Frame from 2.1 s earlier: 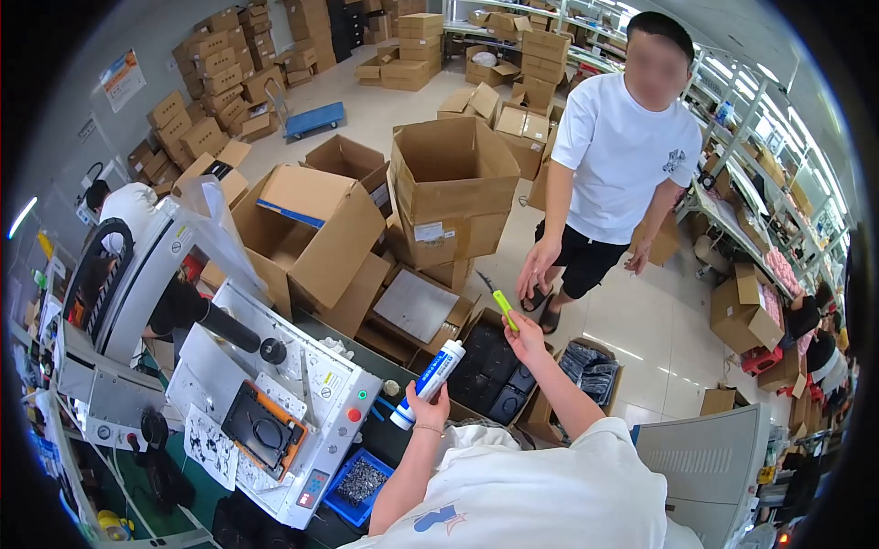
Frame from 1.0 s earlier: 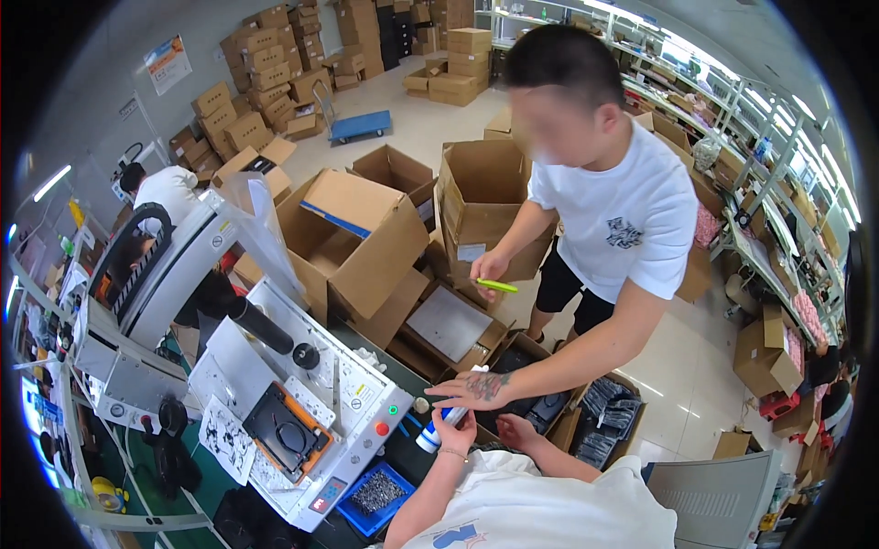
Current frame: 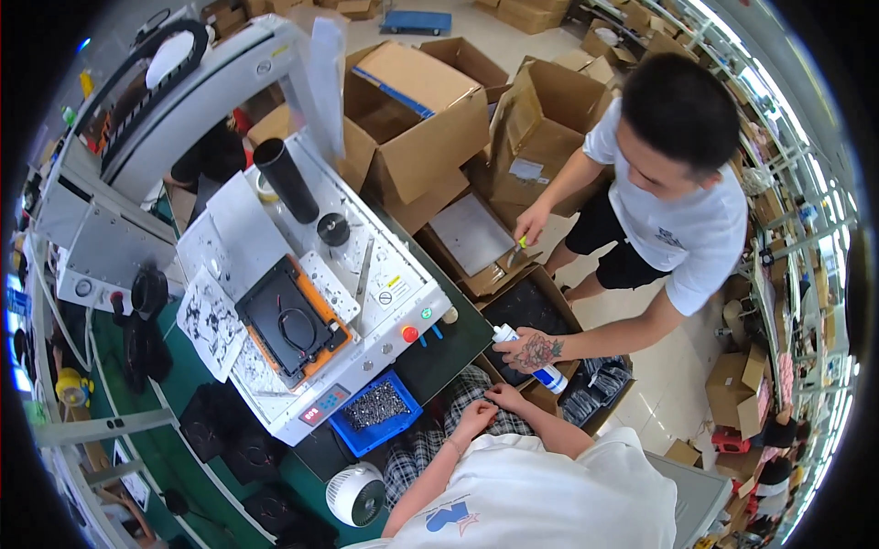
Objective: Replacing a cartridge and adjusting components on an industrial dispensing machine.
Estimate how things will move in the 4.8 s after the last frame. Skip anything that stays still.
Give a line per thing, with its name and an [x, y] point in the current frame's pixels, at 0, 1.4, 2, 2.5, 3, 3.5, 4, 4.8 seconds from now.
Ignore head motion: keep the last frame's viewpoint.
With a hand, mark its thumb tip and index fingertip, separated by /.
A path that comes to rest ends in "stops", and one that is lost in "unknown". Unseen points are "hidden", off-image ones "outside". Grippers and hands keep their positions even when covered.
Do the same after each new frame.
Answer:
left hand: [491, 403]/[492, 406] [457, 414]/[457, 401] [451, 427]/[453, 415] [450, 440]/[450, 428] [443, 441]/[443, 429] stops
right hand: [482, 394]/[488, 393] [442, 373]/[444, 356] [431, 386]/[440, 351] [438, 391]/[447, 355] [432, 379]/[447, 351] stops

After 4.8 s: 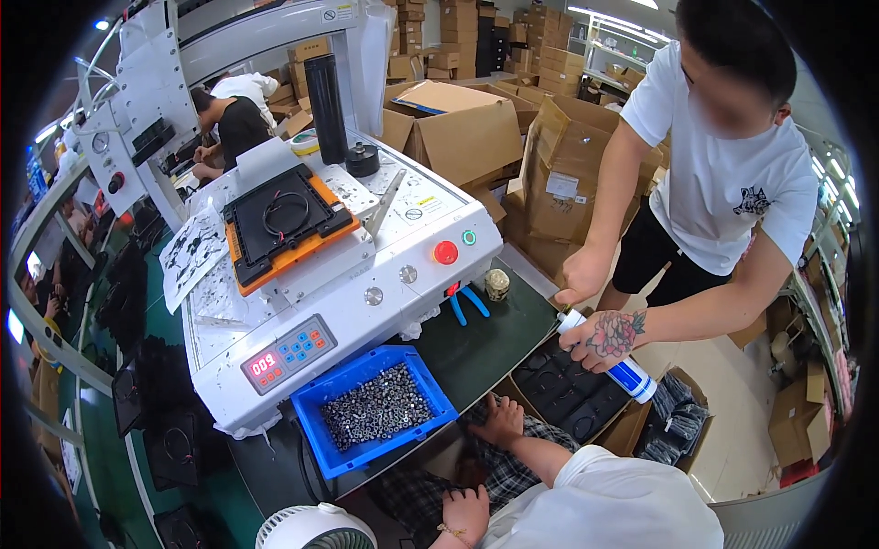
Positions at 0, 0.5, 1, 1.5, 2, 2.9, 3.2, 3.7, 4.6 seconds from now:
white and blue sealant cartridge: [608, 357] [608, 357] [608, 357] [608, 357] [608, 357] [546, 351] [458, 243] outside [125, 97]
left hand: [484, 515]/[478, 485] [484, 514]/[478, 485] [484, 514]/[478, 486] [480, 503]/[479, 488] [476, 505]/[472, 484] [461, 475]/[455, 464] [457, 474]/[451, 467] [471, 469]/[454, 446] [328, 428]/[316, 410]
right hand: [471, 427]/[490, 392] [471, 427]/[491, 392] [471, 427]/[491, 392] [470, 427]/[490, 393] [538, 386]/[544, 353] [612, 325]/[591, 324] [565, 156]/[512, 162] outside [101, 88]/[121, 89]

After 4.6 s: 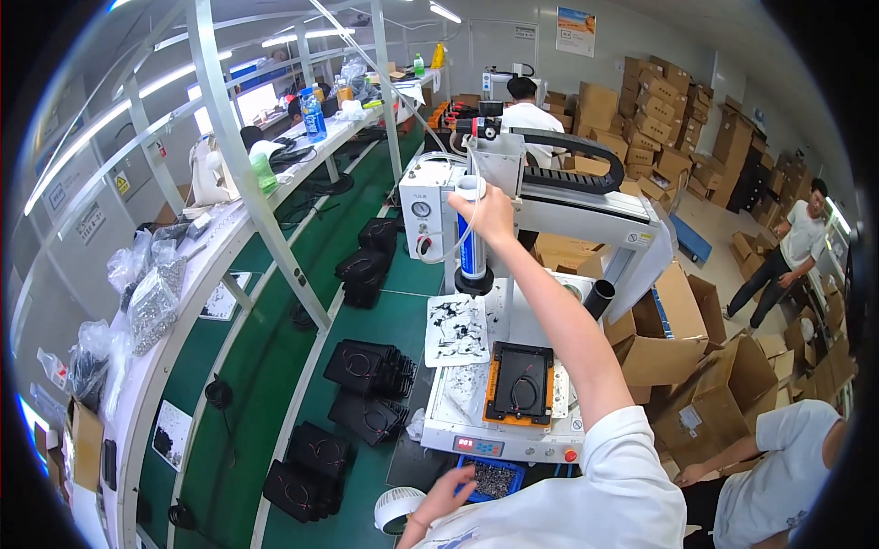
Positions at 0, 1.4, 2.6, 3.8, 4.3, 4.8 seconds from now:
left hand: [473, 484]/[472, 471] [487, 245]/[464, 224] [490, 248]/[464, 221] [493, 243]/[464, 233] [492, 243]/[456, 232] [492, 231]/[455, 223]
right hand: [448, 197]/[463, 195] [559, 521]/[559, 516] [459, 208]/[481, 177] [458, 192]/[485, 179] [453, 196]/[478, 177] [449, 191]/[486, 186]

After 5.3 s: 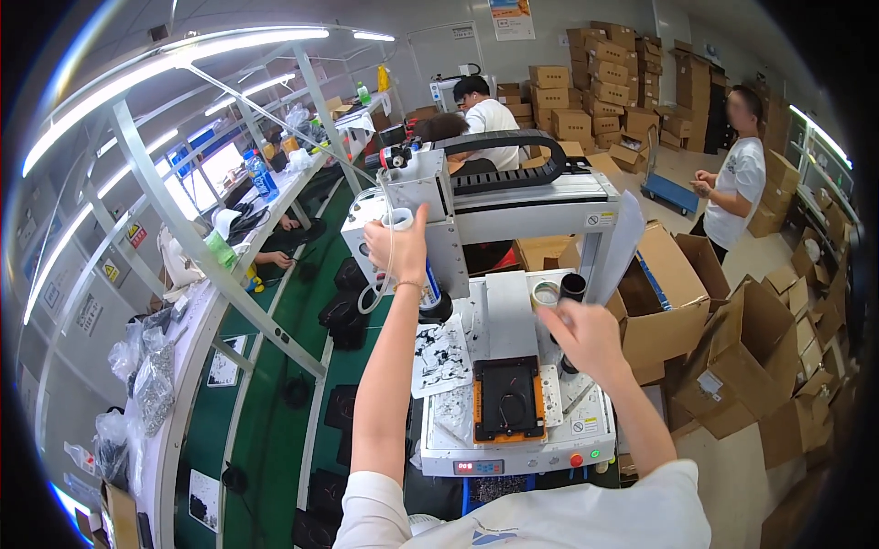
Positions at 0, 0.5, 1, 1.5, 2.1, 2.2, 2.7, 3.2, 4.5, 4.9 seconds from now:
left hand: [421, 211]/[379, 225] [423, 216]/[390, 221] [423, 219]/[387, 222] [417, 232]/[404, 224] [415, 230]/[399, 225] [415, 228]/[396, 223] [417, 222]/[403, 221] [416, 217]/[385, 221] [418, 227]/[407, 221] [414, 212]/[386, 221]
right hand: [541, 314]/[558, 325] [624, 390]/[606, 412] [623, 405]/[606, 424] [615, 416]/[601, 434] [595, 425]/[585, 440] [594, 427]/[585, 440] [579, 436]/[573, 448] [573, 441]/[568, 451] [554, 457]/[554, 460] [550, 456]/[551, 458]

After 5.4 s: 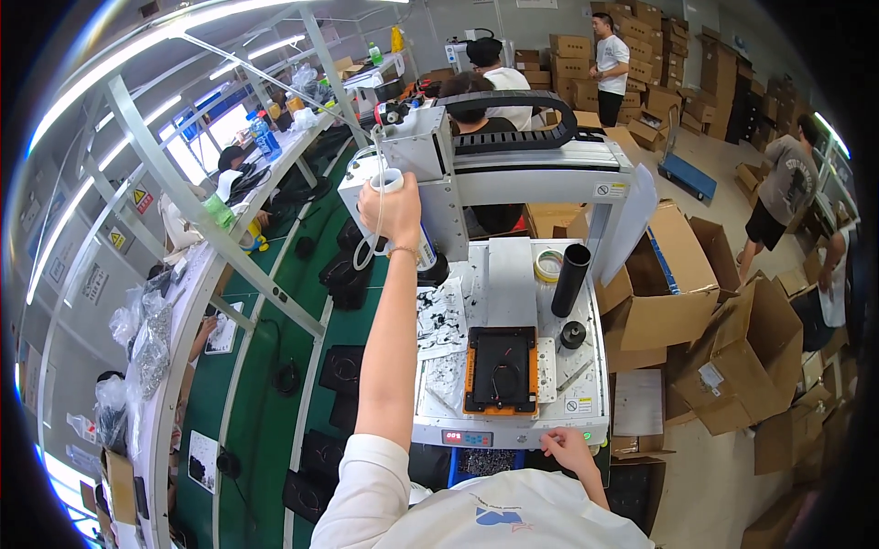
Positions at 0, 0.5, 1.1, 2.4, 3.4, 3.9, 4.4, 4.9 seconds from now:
left hand: [402, 176]/[384, 184] [407, 179]/[395, 179] [406, 176]/[392, 179] [408, 178]/[394, 180] [406, 179]/[389, 181] [404, 179]/[390, 178] [403, 178]/[386, 176] [424, 269]/[381, 238]
right hand: [543, 439]/[544, 442] [540, 439]/[541, 442] [549, 434]/[549, 436] [545, 438]/[546, 439] [548, 437]/[548, 439] [565, 415]/[566, 416] [577, 392]/[577, 394] [592, 339]/[595, 334]

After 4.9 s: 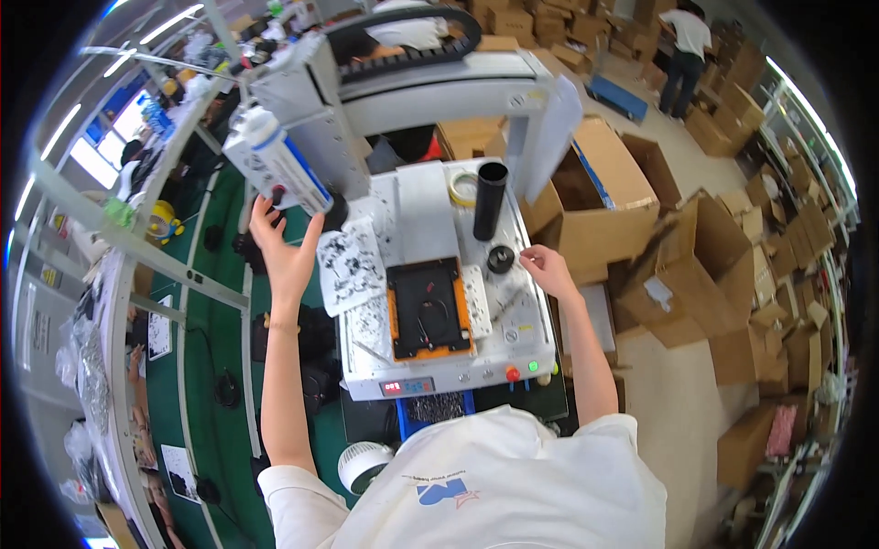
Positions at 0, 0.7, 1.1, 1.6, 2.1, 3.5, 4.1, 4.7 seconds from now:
tape-wrapped cylindrical plug: hidden [553, 386] [558, 297] [402, 173] [366, 142] [280, 110] [287, 110] [268, 120]
translucent air hose: [248, 214] [248, 214] [248, 214] [248, 214] [248, 214] [169, 198] [201, 205] [249, 222]
left hand: [319, 216]/[268, 193] [372, 329]/[346, 309] [341, 274]/[329, 254] [308, 125]/[286, 143] [302, 130]/[287, 136] [181, 126]/[205, 120] [225, 132]/[228, 122] [298, 120]/[279, 130]
right hand: [525, 262]/[527, 256] [556, 386]/[562, 378] [566, 304]/[557, 284] [404, 180]/[389, 156] [364, 137]/[343, 132] [262, 120]/[251, 108] [297, 123]/[261, 116] [557, 182]/[549, 169]

